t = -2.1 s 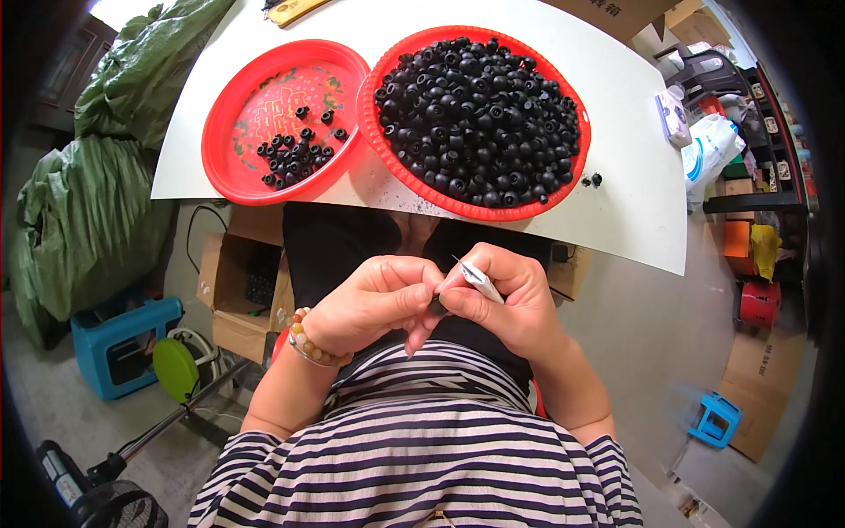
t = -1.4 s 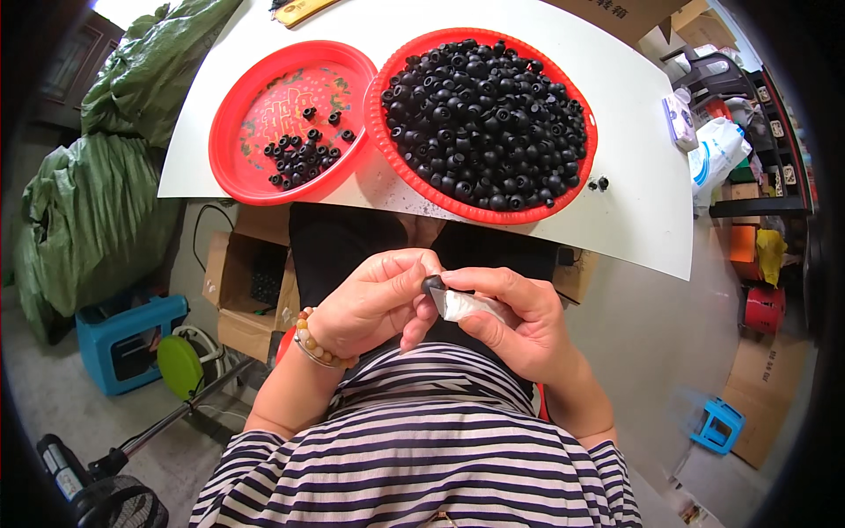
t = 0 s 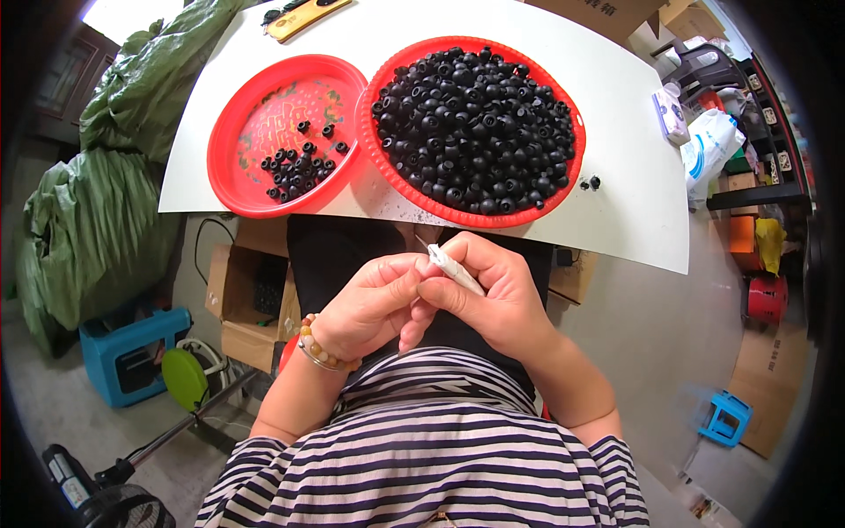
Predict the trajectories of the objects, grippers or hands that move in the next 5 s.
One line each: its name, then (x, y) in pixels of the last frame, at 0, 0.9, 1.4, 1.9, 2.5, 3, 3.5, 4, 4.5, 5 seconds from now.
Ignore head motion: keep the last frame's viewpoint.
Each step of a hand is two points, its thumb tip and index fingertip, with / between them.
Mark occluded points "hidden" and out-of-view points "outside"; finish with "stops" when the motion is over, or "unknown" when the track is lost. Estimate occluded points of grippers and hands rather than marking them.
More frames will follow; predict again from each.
small knife with white wrapped handle: (453, 269) (450, 296) (448, 295) (452, 268) (452, 269) (433, 314) (444, 333) (456, 338) (465, 286) (462, 295)
small round black plastic cap: hidden (415, 270) (415, 271) (418, 272) (354, 221) hidden hidden hidden hidden hidden
small round black plastic cap: hidden hidden hidden hidden hidden hidden hidden (428, 203) (432, 257) (429, 276)
left hand: (411, 265)/(435, 286) (395, 256)/(415, 270) (397, 260)/(410, 272) (402, 264)/(418, 272) (344, 222)/(349, 219) (335, 178)/(329, 161) (483, 221)/(480, 198) (433, 214)/(427, 197) (434, 266)/(431, 246) (428, 287)/(426, 269)
right hand: (432, 285)/(430, 277) (447, 310)/(435, 271) (446, 309)/(432, 272) (463, 279)/(440, 259) (434, 287)/(429, 270) (418, 335)/(419, 323) (430, 353)/(432, 338) (439, 363)/(439, 340) (475, 299)/(459, 277) (467, 309)/(450, 273)

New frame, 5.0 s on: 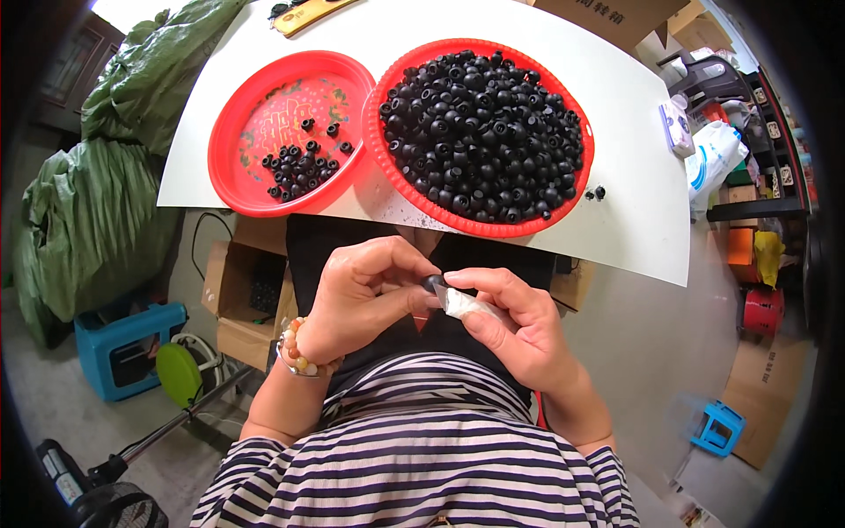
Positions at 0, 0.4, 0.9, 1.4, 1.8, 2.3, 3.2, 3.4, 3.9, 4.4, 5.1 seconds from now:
small knife with white wrapped handle: (466, 305) (468, 308) (461, 310) (456, 296) (467, 277) (457, 283) (451, 295) (447, 285) (452, 261) (451, 290) (447, 291)
small round black plastic cap: (433, 284) (432, 286) (431, 291) (429, 287) (438, 289) (423, 275) (422, 273) stops
left hand: (431, 295)/(430, 277) (433, 303)/(430, 280) (432, 306)/(425, 286) (433, 301)/(427, 281) (435, 302)/(436, 283) (411, 277)/(426, 271) (421, 282)/(426, 266) (420, 275)/(424, 261) (423, 285)/(430, 277) (404, 270)/(421, 266) (420, 279)/(423, 261)
right hand: (470, 319)/(454, 282) (471, 320)/(456, 287) (466, 323)/(448, 289) (468, 306)/(446, 280) (457, 290)/(444, 244) (468, 296)/(443, 262) (456, 305)/(442, 276) (456, 295)/(440, 270) (438, 277)/(429, 254) (459, 301)/(440, 268) (450, 303)/(437, 273)

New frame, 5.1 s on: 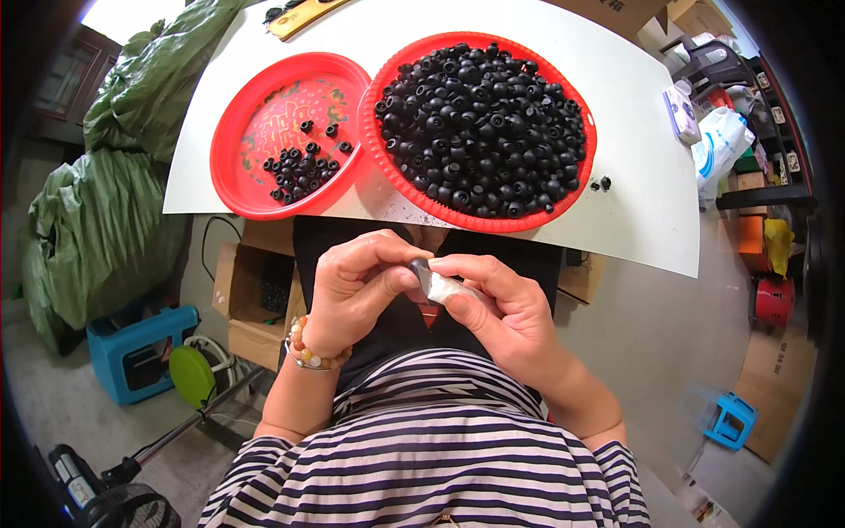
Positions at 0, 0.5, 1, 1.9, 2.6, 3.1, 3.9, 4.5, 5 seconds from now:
small knife with white wrapped handle: (448, 289) (459, 263) (449, 246) (442, 289) (444, 291) (446, 293) (441, 251) (438, 274) (430, 332)
small round black plastic cap: (419, 267) (415, 262) (420, 281) (411, 269) (411, 269) (412, 271) (417, 276) (293, 182) hidden
left hand: (419, 277)/(424, 259) (408, 265)/(421, 256) (413, 278)/(430, 274) (394, 265)/(418, 269) (394, 264)/(420, 273) (396, 268)/(419, 270) (407, 269)/(424, 273) (296, 191)/(293, 182) (405, 187)/(408, 172)
right hand: (450, 301)/(437, 271) (474, 271)/(445, 248) (434, 261)/(425, 239) (446, 305)/(430, 269) (447, 304)/(429, 267) (448, 306)/(431, 270) (429, 263)/(418, 233) (432, 290)/(421, 278) (419, 365)/(406, 326)

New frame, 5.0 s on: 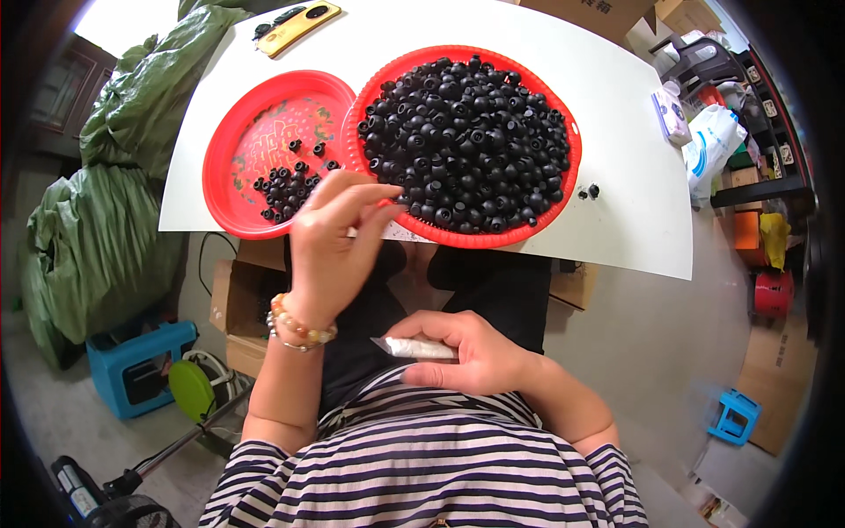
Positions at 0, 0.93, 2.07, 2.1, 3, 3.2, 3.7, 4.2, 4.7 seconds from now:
small knife with white wrapped handle: (416, 348) (436, 308) (437, 298) (437, 298) (423, 284) (423, 280) (427, 299) (429, 300) (433, 282)
small round black plastic cap: hidden (374, 223) (412, 274) (412, 274) (405, 267) (405, 267) (405, 272) stops
left hand: (387, 207)/(389, 192) (353, 221)/(376, 195) (394, 275)/(407, 257) (394, 275)/(408, 256) (390, 273)/(400, 257) (386, 267)/(401, 251) (383, 268)/(407, 252) (385, 268)/(410, 256) (386, 269)/(410, 261)
right hand: (406, 380)/(393, 343) (442, 320)/(424, 285) (442, 315)/(430, 279) (442, 314)/(430, 279) (426, 300)/(424, 270) (430, 300)/(420, 269) (433, 313)/(421, 278) (435, 315)/(423, 278) (448, 293)/(431, 279)

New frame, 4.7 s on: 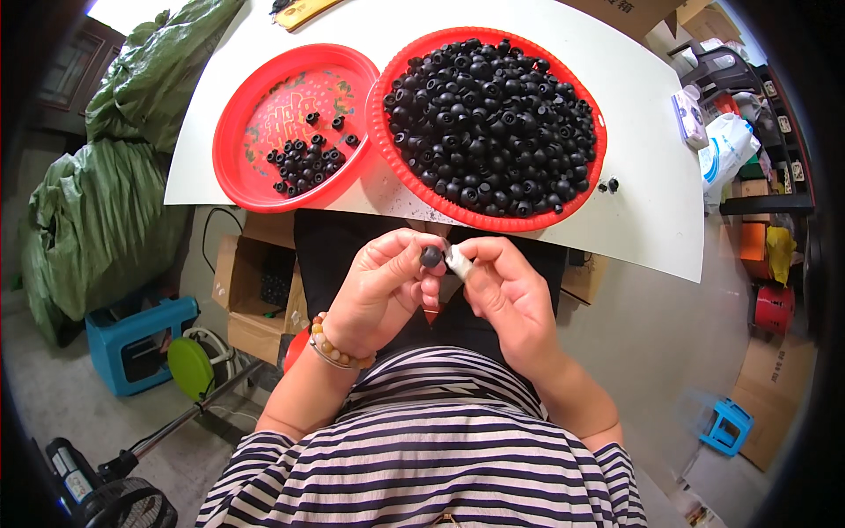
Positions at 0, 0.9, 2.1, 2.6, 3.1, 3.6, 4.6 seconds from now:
small knife with white wrapped handle: (459, 263) (475, 246) (450, 288) (463, 261) (465, 242) (466, 271) (481, 299)
small round black plastic cap: (430, 256) (435, 263) (427, 265) (429, 267) (426, 267) (313, 187) hidden
left hand: (409, 246)/(434, 240) (415, 240)/(436, 254) (410, 240)/(426, 255) (414, 243)/(430, 259) (414, 242)/(425, 259) (302, 182)/(310, 180) (477, 198)/(472, 181)
right hand: (475, 275)/(457, 260) (458, 253)/(448, 234) (453, 303)/(446, 266) (469, 278)/(461, 239) (438, 255)/(440, 223) (445, 283)/(447, 263) (461, 316)/(456, 286)

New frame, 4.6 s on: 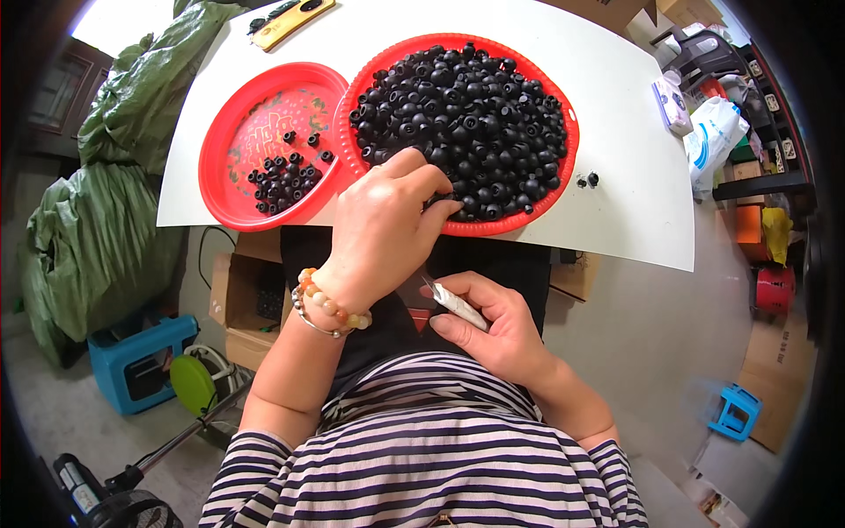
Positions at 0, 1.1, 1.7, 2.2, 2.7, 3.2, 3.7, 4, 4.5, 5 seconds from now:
small knife with white wrapped handle: (456, 304) (443, 293) (443, 298) (440, 301) (435, 299) (433, 285) (450, 284) (457, 278) (435, 294) (434, 301)
small round black plastic cap: hidden (416, 272) (415, 276) (411, 279) (408, 279) (409, 275) (424, 288) (420, 288) (408, 278) (408, 275)
left hand: (446, 204)/(440, 188) (393, 269)/(408, 252) (393, 272)/(404, 257) (390, 276)/(403, 258) (389, 283)/(402, 262) (391, 277)/(406, 257) (405, 279)/(423, 276) (415, 286)/(421, 276) (391, 274)/(410, 274) (389, 275)/(408, 271)
right hand: (436, 322)/(431, 292) (450, 309)/(436, 273) (446, 313)/(435, 277) (444, 316)/(430, 280) (437, 314)/(426, 281) (439, 298)/(429, 268) (423, 301)/(423, 278) (430, 290)/(435, 290) (445, 305)/(426, 272) (435, 315)/(427, 281)

